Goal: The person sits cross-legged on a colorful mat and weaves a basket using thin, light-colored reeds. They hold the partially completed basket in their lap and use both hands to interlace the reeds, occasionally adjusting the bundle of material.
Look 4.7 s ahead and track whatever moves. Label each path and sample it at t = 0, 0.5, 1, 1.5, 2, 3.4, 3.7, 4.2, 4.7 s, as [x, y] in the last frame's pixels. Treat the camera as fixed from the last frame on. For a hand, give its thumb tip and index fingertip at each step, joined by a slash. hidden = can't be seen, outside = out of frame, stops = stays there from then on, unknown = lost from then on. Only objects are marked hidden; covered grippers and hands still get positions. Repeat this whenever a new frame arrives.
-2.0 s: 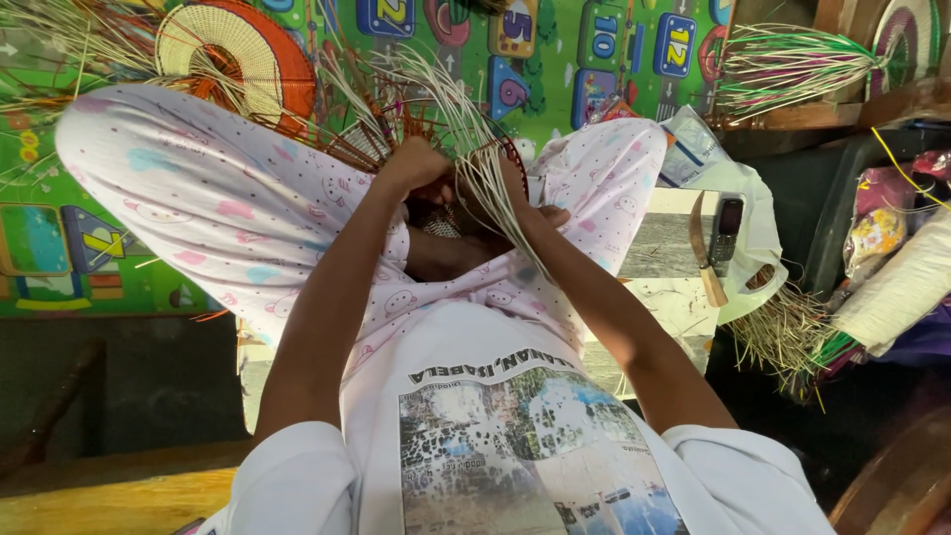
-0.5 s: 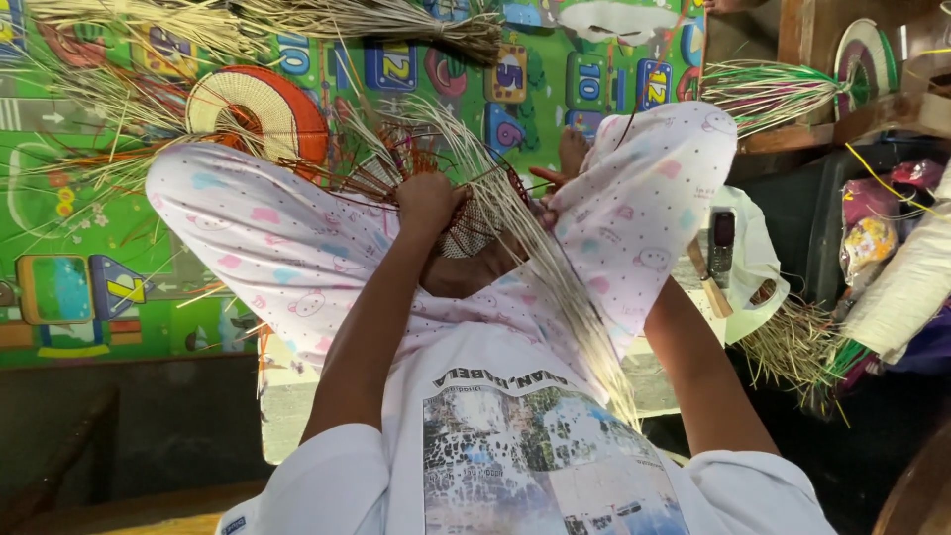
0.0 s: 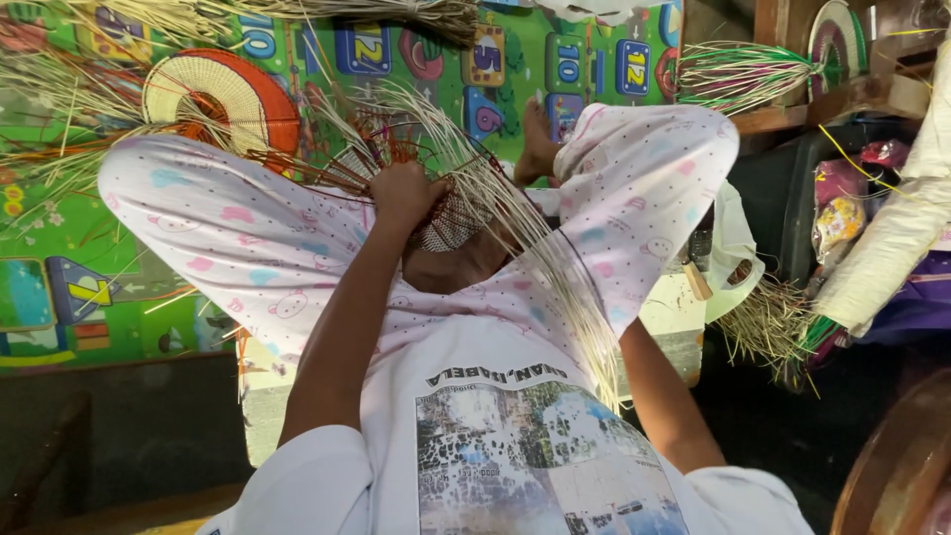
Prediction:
partly woven orange and cream basket with long reed ends: [446, 208] [439, 220] [432, 220] [435, 219] [439, 225] [448, 209] [439, 186] [448, 219] [450, 215]
left hand: [446, 186]/[416, 195] [429, 199]/[427, 207] [404, 219]/[403, 225] [394, 224]/[397, 228] [400, 225]/[397, 228] [261, 217]/[256, 223] [257, 294]/[247, 305] [287, 140]/[292, 143] [381, 159]/[382, 161]
right hand: [605, 312]/[602, 322] [624, 231]/[647, 205] [443, 188]/[453, 192] [439, 179]/[453, 187] [424, 241]/[406, 216] [420, 229]/[410, 225] [420, 221]/[406, 208] [412, 176]/[415, 182] [400, 112]/[405, 123]

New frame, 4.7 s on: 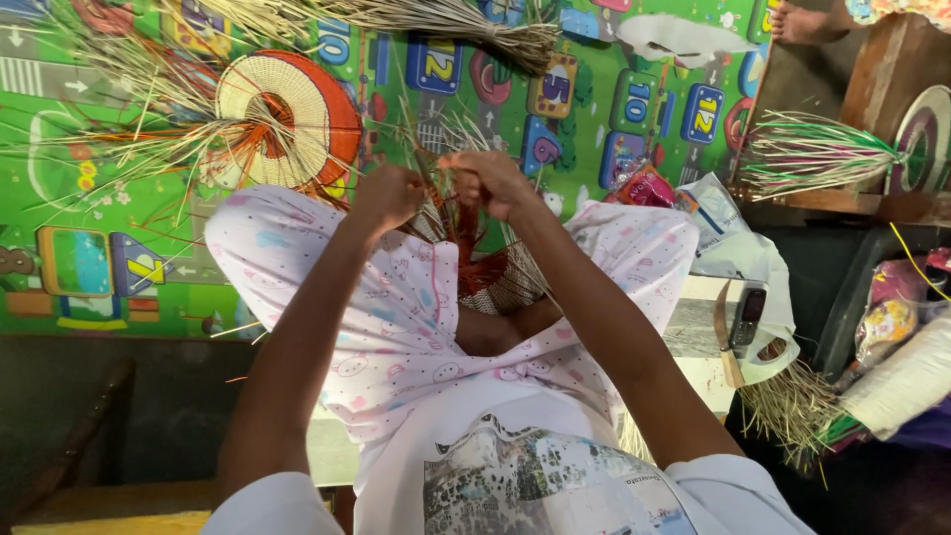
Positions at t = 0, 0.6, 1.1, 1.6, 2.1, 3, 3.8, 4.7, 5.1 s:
left hand: [428, 195]/[428, 195] [433, 201]/[428, 192] [424, 205]/[415, 208] [415, 178]/[404, 192] [413, 192]/[412, 199] [409, 176]/[414, 164] [406, 171]/[410, 183] [408, 167]/[409, 179] [424, 174]/[412, 181]
right hand: [458, 158]/[460, 170] [450, 142]/[440, 141] [447, 170]/[441, 172] [425, 196]/[429, 190] [429, 187]/[425, 185] [414, 153]/[399, 132] [430, 153]/[434, 150] [425, 150]/[426, 157] [424, 165]/[420, 155]

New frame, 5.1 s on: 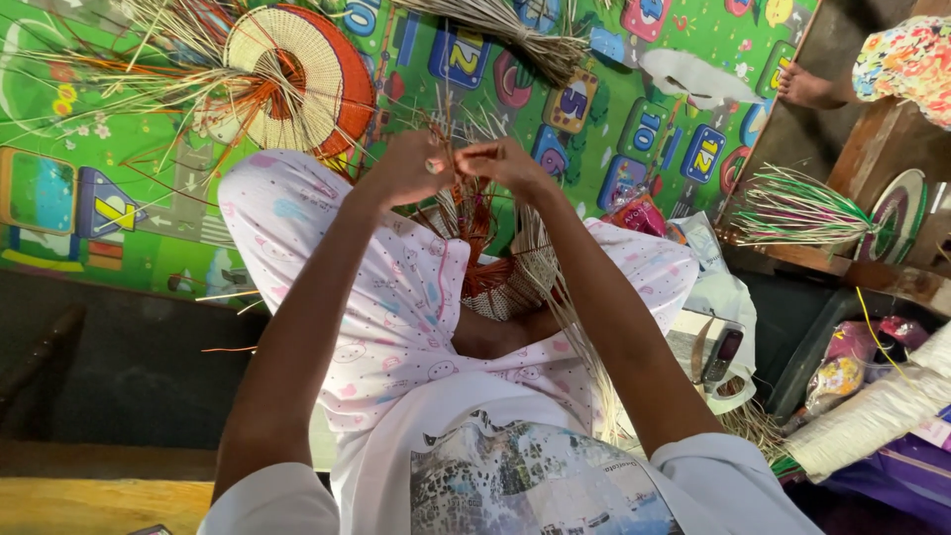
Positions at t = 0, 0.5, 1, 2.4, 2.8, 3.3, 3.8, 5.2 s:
partly woven orange and cream basket with long reed ends: [498, 275] [498, 279] [496, 279] [537, 281] [542, 280] [538, 280] [552, 273] [537, 277]
left hand: [464, 176]/[448, 180] [440, 168]/[436, 141] [436, 195]/[437, 192] [577, 222]/[557, 238] [571, 145]/[565, 153] [552, 175]/[532, 190] [535, 252]/[537, 246] [559, 242]/[547, 239]
right hand: [461, 165]/[457, 154] [455, 176]/[454, 165] [457, 167]/[456, 171] [598, 231]/[594, 229] [587, 245]/[581, 243] [584, 241]/[581, 239] [693, 193]/[661, 193] [543, 259]/[572, 258]

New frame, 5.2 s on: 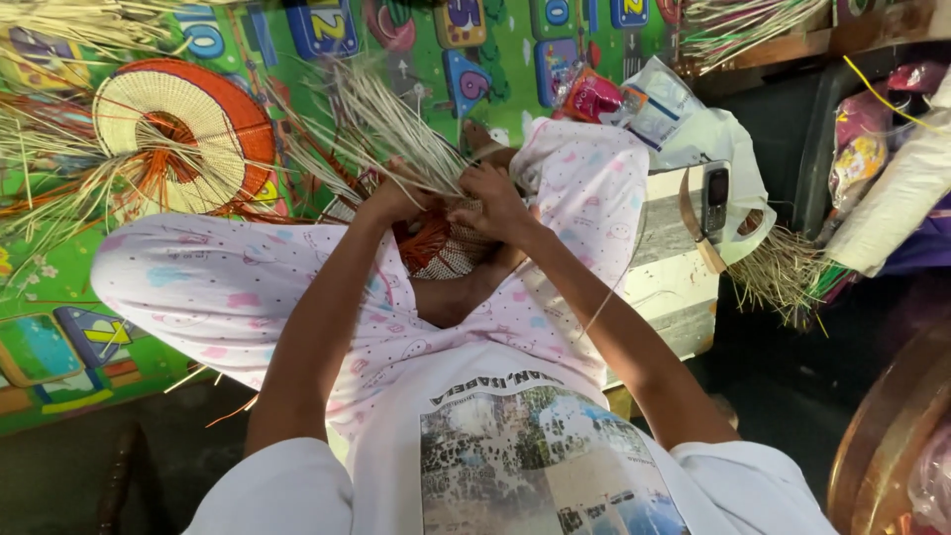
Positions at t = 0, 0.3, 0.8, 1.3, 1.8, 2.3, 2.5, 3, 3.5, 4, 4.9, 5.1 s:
left hand: [452, 193]/[442, 195] [439, 203]/[424, 203] [447, 212]/[428, 210] [444, 211]/[428, 204] [452, 198]/[438, 176] [448, 194]/[444, 186] [457, 209]/[453, 186] [459, 214]/[451, 182] [457, 191]/[449, 175] [469, 183]/[460, 171] [467, 173]/[464, 180] [463, 175]/[459, 188]
right hand: [445, 218]/[472, 203] [437, 154]/[452, 155] [428, 178]/[447, 171] [455, 197]/[462, 193] [445, 181]/[460, 156] [451, 180]/[456, 176] [434, 179]/[438, 171] [458, 184]/[466, 179] [440, 178]/[461, 174] [445, 166]/[454, 157] [472, 180]/[481, 169] [445, 168]/[464, 159]

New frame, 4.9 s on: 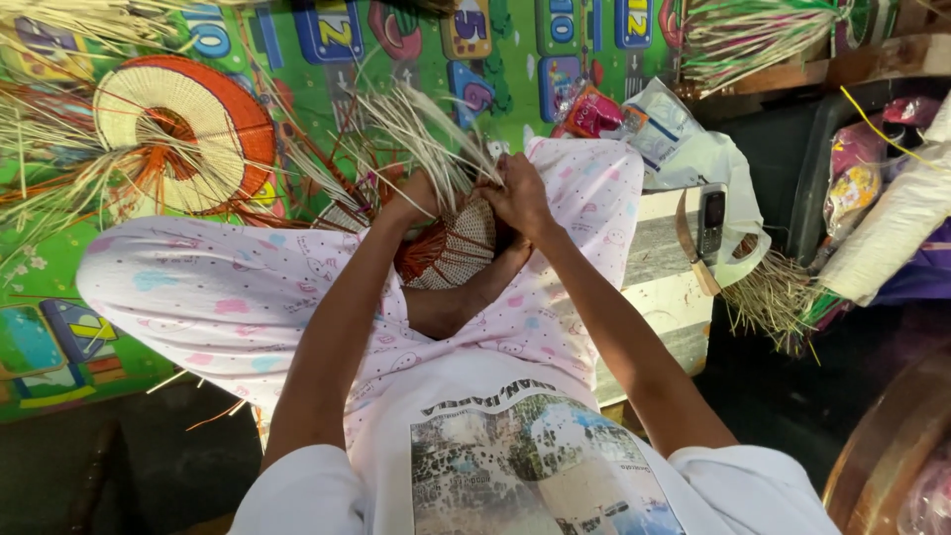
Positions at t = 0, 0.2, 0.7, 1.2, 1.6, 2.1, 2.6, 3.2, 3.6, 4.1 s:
right hand: [474, 189]/[483, 177] [448, 176]/[467, 167] [466, 179]/[478, 176] [456, 169]/[469, 155] [473, 199]/[475, 183] [475, 192]/[479, 181] [469, 183]/[474, 177] [470, 179]/[473, 168] [483, 187]/[479, 174] [483, 189]/[491, 186]

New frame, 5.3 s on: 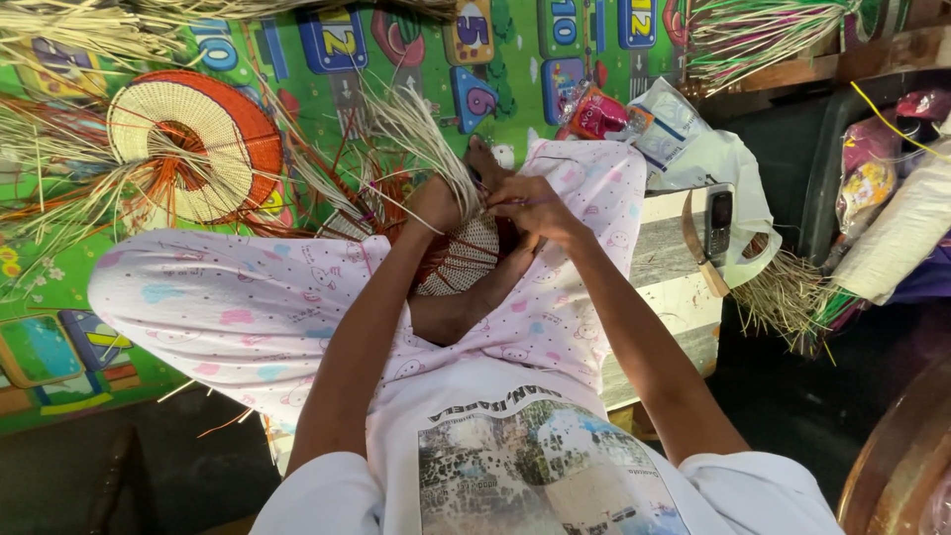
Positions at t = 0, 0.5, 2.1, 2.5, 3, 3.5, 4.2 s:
partly woven orange and cream basket with long reed ends: [455, 250] [459, 247] [466, 266] [468, 267] [474, 265] [469, 260] [455, 252]
left hand: [470, 192]/[458, 198] [461, 192]/[449, 209] [337, 22]/[305, 30] unknown
right hand: [491, 204]/[488, 200] [482, 176]/[481, 172] [611, 368]/[600, 358] [610, 342]/[610, 352] [617, 334]/[618, 340] [682, 472]/[630, 447] [505, 192]/[493, 180]

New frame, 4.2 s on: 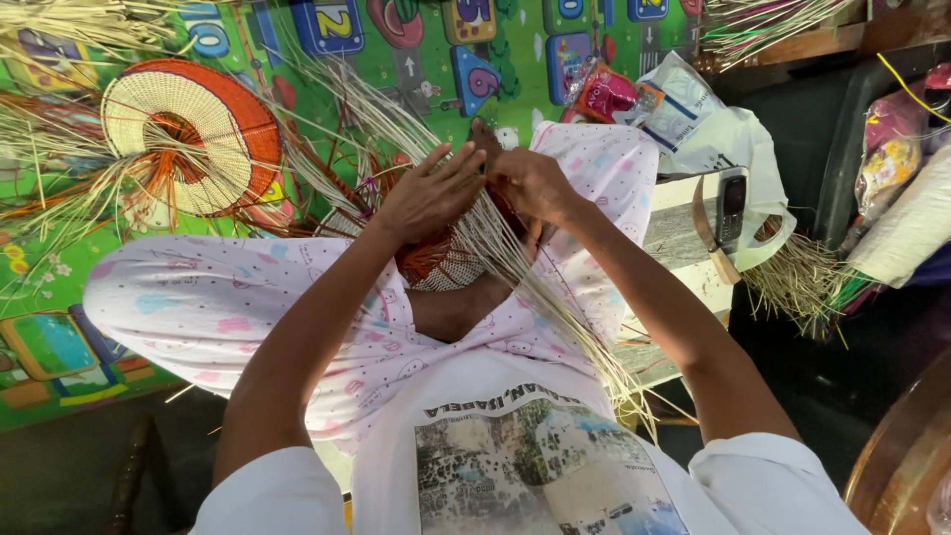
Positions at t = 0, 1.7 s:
left hand: [473, 198]/[479, 181] [294, 59]/[306, 56]
right hand: [501, 182]/[489, 170] [478, 187]/[484, 169]

